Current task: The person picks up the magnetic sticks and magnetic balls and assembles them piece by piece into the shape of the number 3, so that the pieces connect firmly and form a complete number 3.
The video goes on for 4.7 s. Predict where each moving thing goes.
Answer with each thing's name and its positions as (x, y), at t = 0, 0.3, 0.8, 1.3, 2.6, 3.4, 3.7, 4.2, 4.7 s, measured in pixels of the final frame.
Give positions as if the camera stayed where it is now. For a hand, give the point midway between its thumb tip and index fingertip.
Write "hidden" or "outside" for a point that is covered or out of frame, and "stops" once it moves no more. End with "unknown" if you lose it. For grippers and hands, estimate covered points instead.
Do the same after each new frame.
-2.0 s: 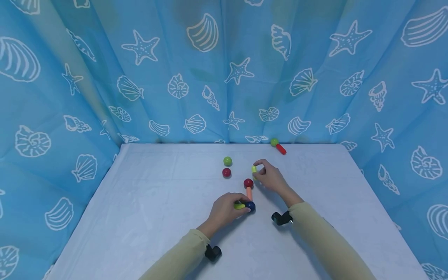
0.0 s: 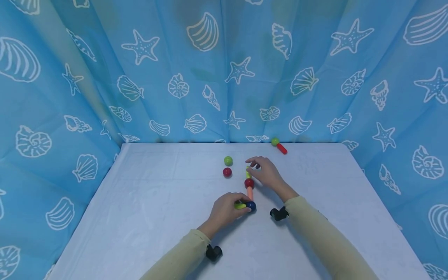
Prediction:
red magnetic ball: (227, 172) (227, 172) (227, 172) (229, 175) (249, 161) stops
right hand: (249, 165) (241, 167) (232, 170) (232, 174) (252, 160) (251, 162) (251, 162) (265, 166) (275, 174)

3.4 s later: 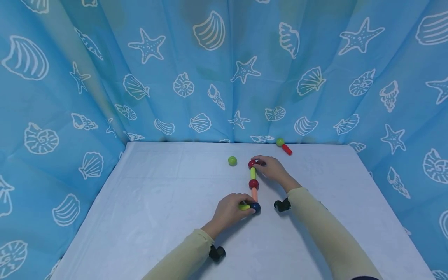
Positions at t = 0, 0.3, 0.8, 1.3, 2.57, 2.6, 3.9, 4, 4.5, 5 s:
lime green magnetic stick: (276, 176) (276, 176) (276, 176) (276, 177) (265, 171) (264, 170) (242, 162) stops
right hand: (255, 162) (256, 163) (269, 166) (280, 175) (270, 170) (269, 169) (248, 162) stops

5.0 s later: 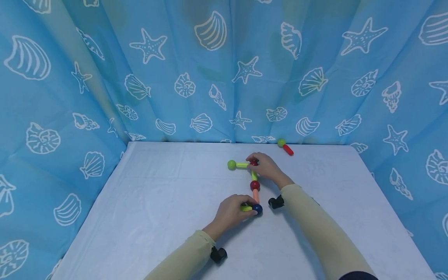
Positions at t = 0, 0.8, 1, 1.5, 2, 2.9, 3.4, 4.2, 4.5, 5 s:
red magnetic stick: (288, 150) (288, 150) (288, 150) (288, 150) (288, 150) (288, 150) (288, 150) (285, 154) (283, 163) (279, 180)
green magnetic ball: (281, 143) (281, 143) (281, 143) (281, 143) (281, 143) (281, 143) (281, 143) (278, 147) (275, 156) (269, 175)
right hand: (250, 163) (255, 163) (255, 163) (256, 163) (256, 163) (285, 157) (292, 151) (290, 157) (289, 166) (286, 180)

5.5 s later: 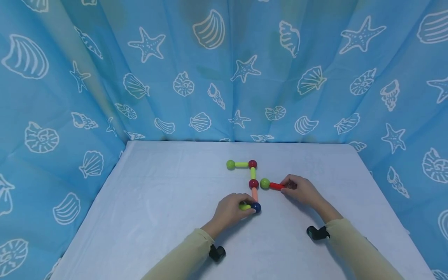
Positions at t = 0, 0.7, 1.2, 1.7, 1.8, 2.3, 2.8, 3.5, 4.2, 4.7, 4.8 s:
red magnetic stick: (276, 186) (277, 185) (276, 184) (278, 184) (280, 184) (281, 185) (281, 181) (260, 175) (242, 179) stops
right hand: (283, 186) (271, 182) (271, 184) (274, 183) (275, 183) (284, 184) (285, 181) (264, 176) (248, 180) stops

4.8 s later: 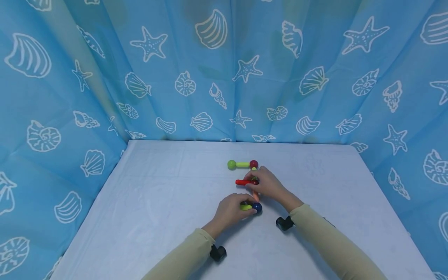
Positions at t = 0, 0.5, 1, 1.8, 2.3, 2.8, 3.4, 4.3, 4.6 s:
green magnetic ball: (269, 189) (269, 189) (269, 189) (269, 189) (278, 201) (277, 198) (276, 195) (270, 190) (265, 186)
left hand: (258, 204) (259, 204) (259, 204) (259, 205) (259, 204) (259, 205) (255, 203) (236, 203) (236, 204)
right hand: (248, 183) (248, 183) (250, 182) (270, 185) (274, 193) (274, 194) (274, 192) (270, 187) (265, 183)

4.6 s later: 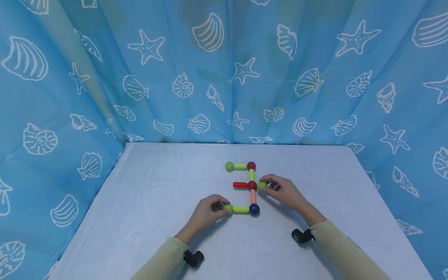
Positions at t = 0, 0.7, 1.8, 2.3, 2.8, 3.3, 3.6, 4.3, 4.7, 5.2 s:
green magnetic ball: (262, 186) (241, 177) (230, 182) (228, 184) (228, 184) (229, 184) (229, 184) (229, 184) (228, 184) (224, 183)
right hand: (262, 184) (242, 176) (232, 181) (230, 183) (231, 182) (242, 181) (250, 181) (253, 182) (252, 182) (249, 181)

